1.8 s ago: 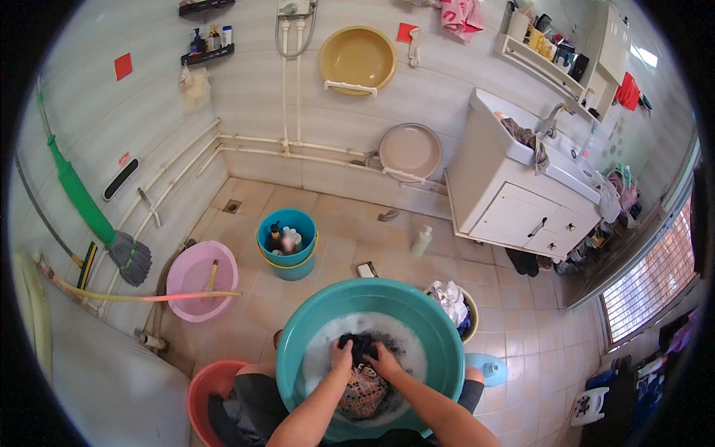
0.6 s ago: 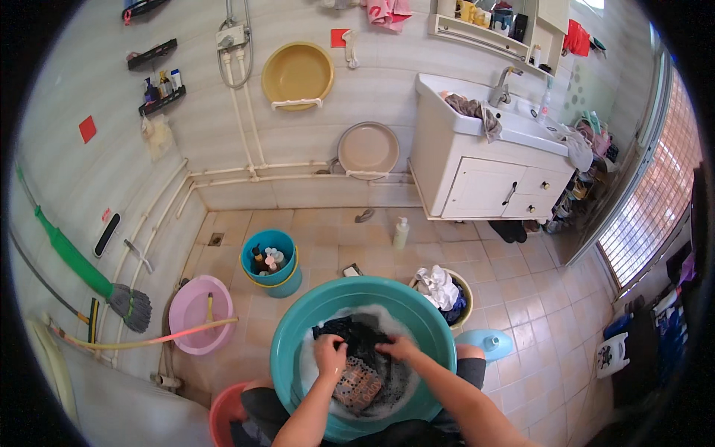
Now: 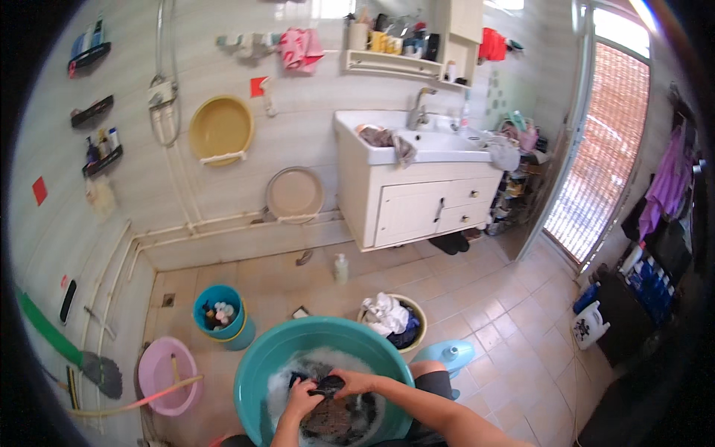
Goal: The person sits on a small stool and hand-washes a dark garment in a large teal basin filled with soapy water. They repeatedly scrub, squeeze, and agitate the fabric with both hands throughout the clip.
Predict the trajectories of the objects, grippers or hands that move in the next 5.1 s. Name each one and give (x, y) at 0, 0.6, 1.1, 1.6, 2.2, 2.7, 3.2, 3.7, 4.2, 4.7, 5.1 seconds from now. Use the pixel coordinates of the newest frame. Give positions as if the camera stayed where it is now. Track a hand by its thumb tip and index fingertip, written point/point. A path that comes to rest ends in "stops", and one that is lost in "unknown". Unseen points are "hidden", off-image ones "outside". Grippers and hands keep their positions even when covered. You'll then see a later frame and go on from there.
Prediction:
black garment with patterned panel: (330, 407) (336, 394) (314, 398) (319, 406) (313, 408) (321, 411) (325, 411) (325, 411) (328, 417) stops
left hand: (321, 395)/(316, 391) (310, 391)/(304, 378) (295, 386)/(291, 388) (288, 388)/(292, 392) (284, 388)/(287, 393) (295, 386)/(306, 388) (300, 388)/(294, 390) (303, 386)/(312, 390) (306, 381)/(309, 386) (299, 389)/(312, 385) (298, 386)/(311, 391)
right hand: (335, 396)/(329, 381) (348, 389)/(345, 380) (330, 401)/(326, 387) (291, 409)/(292, 398) (325, 390)/(331, 385) (289, 412)/(292, 406) (331, 396)/(332, 385) (295, 404)/(300, 403) (319, 377)/(323, 381) (307, 392)/(310, 386) (304, 393)/(310, 399)

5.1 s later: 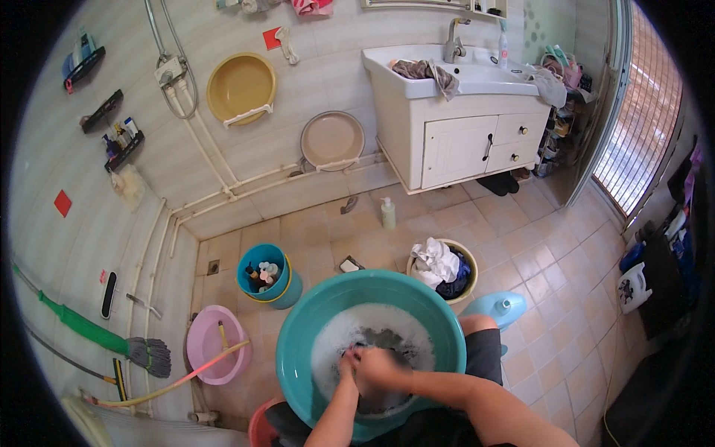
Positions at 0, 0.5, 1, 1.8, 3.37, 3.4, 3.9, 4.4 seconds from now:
black garment with patterned panel: (374, 383) (371, 368) (375, 388) (372, 373) (356, 363) (356, 363) (371, 365) (364, 366)
left hand: (346, 344)/(360, 349) (355, 355)/(346, 353) (354, 346)/(361, 350) (353, 344)/(363, 348) (314, 344)/(313, 337) (310, 343)/(309, 336) (347, 360)/(345, 347) (348, 343)/(357, 343)
right hand: (350, 355)/(358, 360) (380, 353)/(386, 340) (348, 355)/(356, 361) (338, 376)/(347, 375) (384, 345)/(382, 341) (385, 341)/(384, 336) (384, 354)/(382, 346) (334, 370)/(342, 366)

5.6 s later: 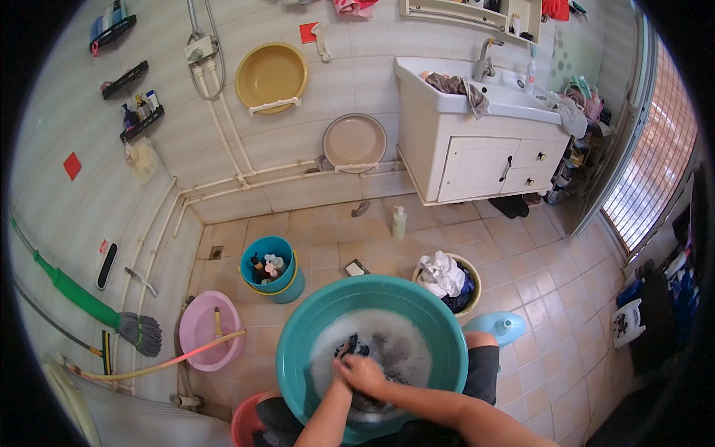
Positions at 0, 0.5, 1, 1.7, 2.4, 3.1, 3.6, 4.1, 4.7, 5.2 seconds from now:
black garment with patterned panel: (363, 374) (375, 370) (368, 378) (376, 373) (374, 368) (378, 381) (372, 370) (370, 382) (375, 372) (377, 365)
left hand: (355, 350)/(357, 349) (354, 336)/(353, 342) (345, 337)/(363, 339) (358, 346)/(351, 349) (352, 343)/(351, 344) (358, 342)/(365, 344) (351, 345)/(347, 345) (359, 341)/(369, 347) (355, 338)/(363, 344) (355, 329)/(354, 325)
right hand: (337, 363)/(346, 365) (378, 332)/(382, 336) (341, 366)/(344, 360) (385, 342)/(395, 339) (383, 342)/(393, 339) (364, 337)/(368, 343) (377, 354)/(384, 348) (347, 357)/(354, 363) (366, 348)/(373, 343) (383, 325)/(392, 327)

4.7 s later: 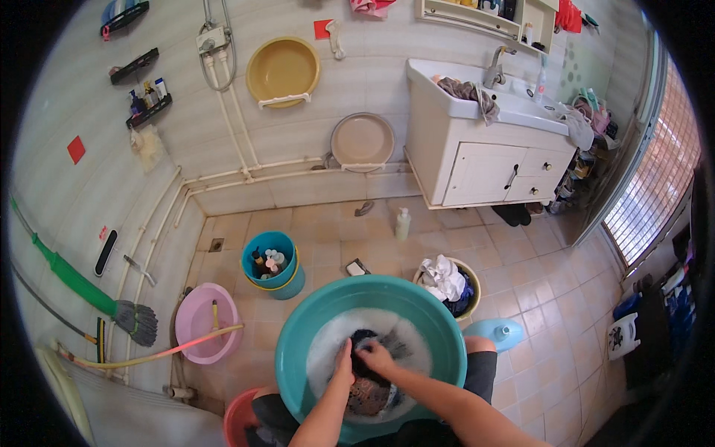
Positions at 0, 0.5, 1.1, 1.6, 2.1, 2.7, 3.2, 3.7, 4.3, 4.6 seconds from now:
black garment with patterned panel: (368, 374) (369, 368) (369, 372) (367, 375) (369, 370) (368, 363) (368, 360) (369, 382) (385, 375) (378, 383)
left hand: (347, 340)/(355, 346) (349, 331)/(347, 327) (338, 363)/(331, 332) (374, 365)/(374, 352) (347, 370)/(343, 361) (352, 347)/(336, 348) (334, 344)/(342, 343) (345, 336)/(355, 336) (350, 348)/(350, 353) (358, 341)/(363, 344)
right hand: (358, 350)/(365, 345) (376, 327)/(385, 330) (383, 355)/(381, 344) (378, 372)/(363, 356) (398, 353)/(397, 339) (377, 349)/(384, 335) (372, 332)/(377, 327) (348, 347)/(355, 352) (379, 340)/(387, 333) (346, 347)/(354, 349)

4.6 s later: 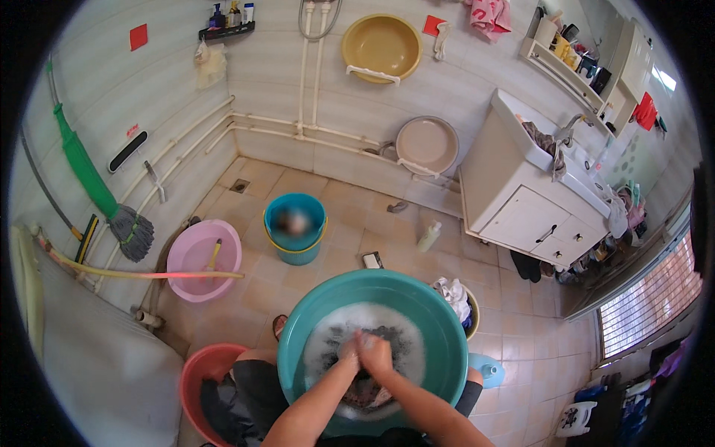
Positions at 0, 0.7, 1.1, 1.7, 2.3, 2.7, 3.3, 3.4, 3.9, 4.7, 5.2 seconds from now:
black garment with patterned panel: (365, 381) (371, 375) (368, 380) (365, 358) (371, 361) (362, 380) (362, 379) (369, 376) (368, 362) (365, 379) (365, 371)
left hand: (358, 333)/(360, 337) (357, 340)/(346, 340) (364, 338)/(365, 339) (352, 324)/(335, 319) (345, 326)/(330, 329) (336, 341)/(323, 339) (357, 332)/(362, 331) (358, 332)/(364, 332) (345, 328)/(340, 329) (354, 332)/(357, 334) (344, 335)/(335, 337)
right hand: (352, 337)/(357, 340) (378, 342)/(389, 338) (363, 334)/(366, 343) (382, 342)/(387, 328) (394, 331)/(401, 317) (365, 362)/(363, 349) (358, 336)/(362, 342) (367, 327)/(368, 336) (390, 332)/(396, 333) (351, 340)/(356, 346) (378, 343)/(381, 337)

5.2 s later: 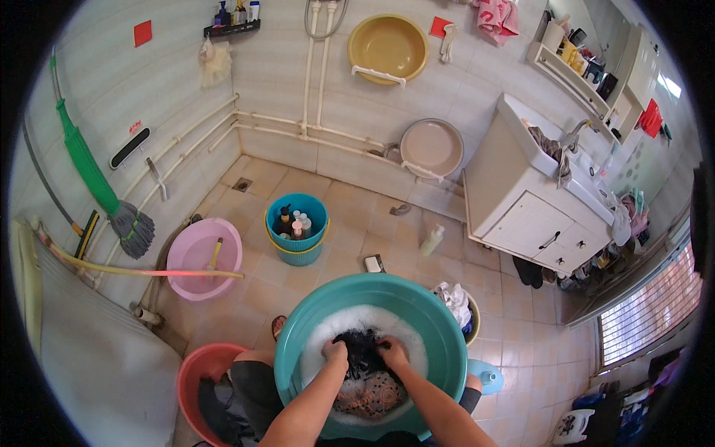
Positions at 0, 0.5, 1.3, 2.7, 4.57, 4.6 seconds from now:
black garment with patterned panel: (365, 374) (370, 384) (366, 374) (372, 360) (378, 373) (378, 371)
left hand: (346, 338)/(337, 339) (362, 336)/(366, 343) (357, 338)/(354, 341) (346, 309)/(342, 308) (352, 357)/(347, 350) (355, 352)/(348, 345)
right hand: (380, 347)/(383, 341) (364, 333)/(367, 340) (371, 342)/(378, 335) (407, 329)/(409, 338) (419, 350)/(416, 346) (415, 347)/(415, 342)

